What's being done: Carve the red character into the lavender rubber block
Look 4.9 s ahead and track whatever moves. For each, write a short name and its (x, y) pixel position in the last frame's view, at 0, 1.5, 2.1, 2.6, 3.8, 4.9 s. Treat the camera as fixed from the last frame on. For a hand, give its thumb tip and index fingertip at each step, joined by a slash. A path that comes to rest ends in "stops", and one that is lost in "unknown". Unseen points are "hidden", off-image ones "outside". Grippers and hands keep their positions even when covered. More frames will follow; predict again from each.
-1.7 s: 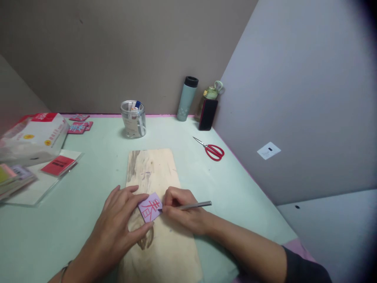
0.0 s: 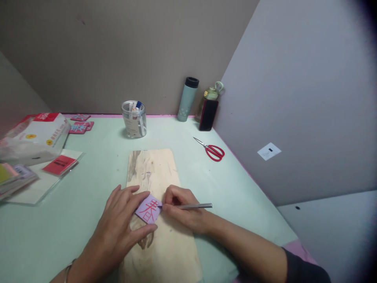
lavender rubber block with red character: (149, 209) (149, 209) (149, 209) (149, 209) (150, 209) (150, 194)
silver craft knife: (185, 206) (185, 203) (185, 202) (185, 203) (186, 202) (187, 191)
left hand: (152, 222)/(148, 195) (152, 221)/(149, 196) (152, 221)/(149, 196) (152, 221)/(150, 195) (151, 219)/(150, 194) (144, 209)/(141, 184)
right hand: (163, 207)/(173, 209) (166, 209)/(172, 207) (164, 208)/(172, 206) (165, 206)/(174, 206) (164, 200)/(173, 201) (162, 194)/(169, 187)

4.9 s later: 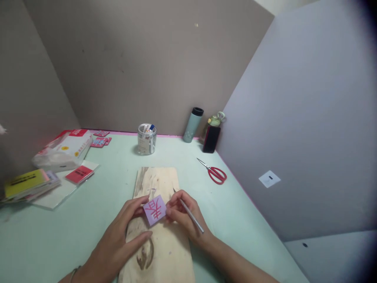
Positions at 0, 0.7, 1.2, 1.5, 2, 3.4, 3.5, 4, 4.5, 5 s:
lavender rubber block with red character: (155, 210) (151, 210) (151, 216) (150, 216) (149, 217) (149, 217) (149, 218) (150, 217) (149, 219) (147, 225)
silver craft knife: (188, 211) (180, 222) (182, 212) (183, 216) (181, 215) (179, 222) stops
left hand: (147, 225)/(148, 199) (143, 218)/(144, 198) (142, 221)/(147, 201) (143, 223)/(145, 203) (143, 223)/(147, 204) (144, 225)/(148, 207) (144, 225)/(148, 206) (145, 225)/(149, 207) (147, 227)/(146, 210) (148, 238)/(150, 210)
right hand: (166, 210)/(173, 205) (163, 210)/(165, 210) (164, 211)/(164, 215) (162, 218)/(164, 220) (161, 218)/(165, 220) (163, 223)/(167, 225) stops

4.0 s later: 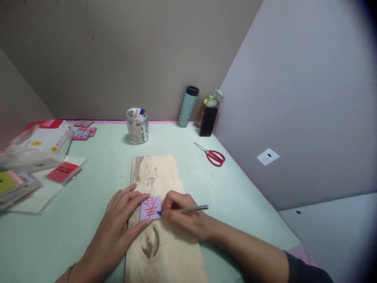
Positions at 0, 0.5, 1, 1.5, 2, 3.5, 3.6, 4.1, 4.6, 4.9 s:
lavender rubber block with red character: (151, 208) (150, 210) (149, 215) (150, 216) (150, 216) (150, 217) (151, 216) (152, 212) stops
silver craft knife: (183, 210) (183, 211) (183, 209) (184, 212) (184, 211) (185, 206) (185, 204) (181, 193) (179, 198) (178, 199)
left hand: (147, 215)/(148, 198) (149, 217)/(146, 201) (152, 228)/(150, 200) (153, 227)/(148, 203) (154, 228)/(148, 204) (154, 227)/(149, 204) (156, 229)/(149, 203) (144, 219)/(151, 198) (146, 219)/(152, 200) (147, 219)/(152, 200)
right hand: (167, 215)/(170, 216) (165, 215)/(170, 217) (166, 213)/(171, 214) (167, 214)/(172, 216) (166, 214)/(171, 215) (166, 211)/(172, 212) (164, 207)/(171, 207) (166, 200)/(169, 203) (163, 206)/(169, 207) (162, 208)/(168, 211)

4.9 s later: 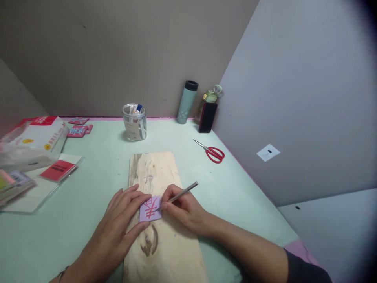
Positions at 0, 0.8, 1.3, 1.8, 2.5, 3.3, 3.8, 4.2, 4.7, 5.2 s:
lavender rubber block with red character: (150, 208) (150, 213) (150, 217) (151, 216) (151, 216) (151, 217) (151, 216) stops
silver craft knife: (177, 197) (179, 198) (183, 213) (185, 212) (184, 213) (182, 234) (181, 237) (180, 238) (182, 236) (183, 226)
left hand: (146, 217)/(151, 198) (154, 227)/(150, 194) (150, 226)/(146, 206) (153, 224)/(148, 206) (153, 224)/(147, 207) (149, 229)/(148, 207) (150, 229)/(148, 207) (151, 228)/(148, 208) (152, 230)/(148, 208) (151, 224)/(152, 201)
right hand: (161, 206)/(167, 208) (163, 205)/(169, 209) (162, 215)/(170, 218) (165, 211)/(172, 216) (165, 212)/(172, 215) (163, 218)/(165, 228) (162, 219)/(163, 228) (163, 221)/(167, 232) (163, 218)/(166, 228) (162, 214)/(169, 221)

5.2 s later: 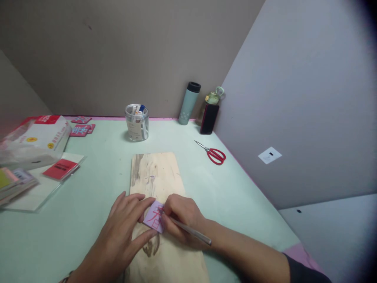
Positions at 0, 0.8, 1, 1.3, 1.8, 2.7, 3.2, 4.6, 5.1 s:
lavender rubber block with red character: (155, 216) (158, 216) (157, 216) (156, 217) (156, 218) (157, 211) (157, 210) stops
left hand: (152, 225)/(154, 202) (153, 227)/(150, 210) (158, 230)/(148, 217) (153, 228)/(144, 223) (148, 226)/(143, 227) (148, 221)/(145, 215) (148, 220)/(144, 216) (150, 222)/(145, 213) (153, 222)/(150, 204)
right hand: (164, 215)/(170, 222) (163, 218)/(172, 221) (162, 222)/(171, 226) (161, 225)/(169, 229) (163, 224)/(170, 226) (161, 220)/(170, 224) (162, 221)/(171, 223) (162, 219)/(169, 221) (165, 216)/(171, 220)

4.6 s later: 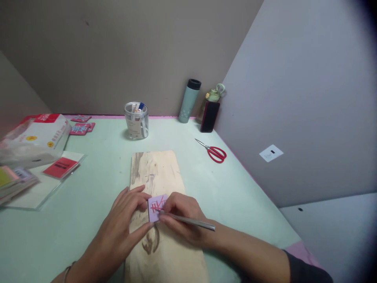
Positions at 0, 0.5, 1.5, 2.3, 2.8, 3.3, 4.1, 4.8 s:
silver craft knife: (186, 219) (187, 219) (186, 224) (184, 230) (186, 220) (188, 218) (187, 218) (187, 234)
left hand: (150, 220)/(145, 211) (153, 220)/(149, 202) stops
right hand: (161, 217)/(168, 219) (165, 214)/(171, 218) (165, 215)/(171, 222) (163, 217)/(170, 224) (164, 216)/(171, 221) (165, 214)/(173, 218) (167, 215)/(175, 220) (168, 223)/(174, 230)

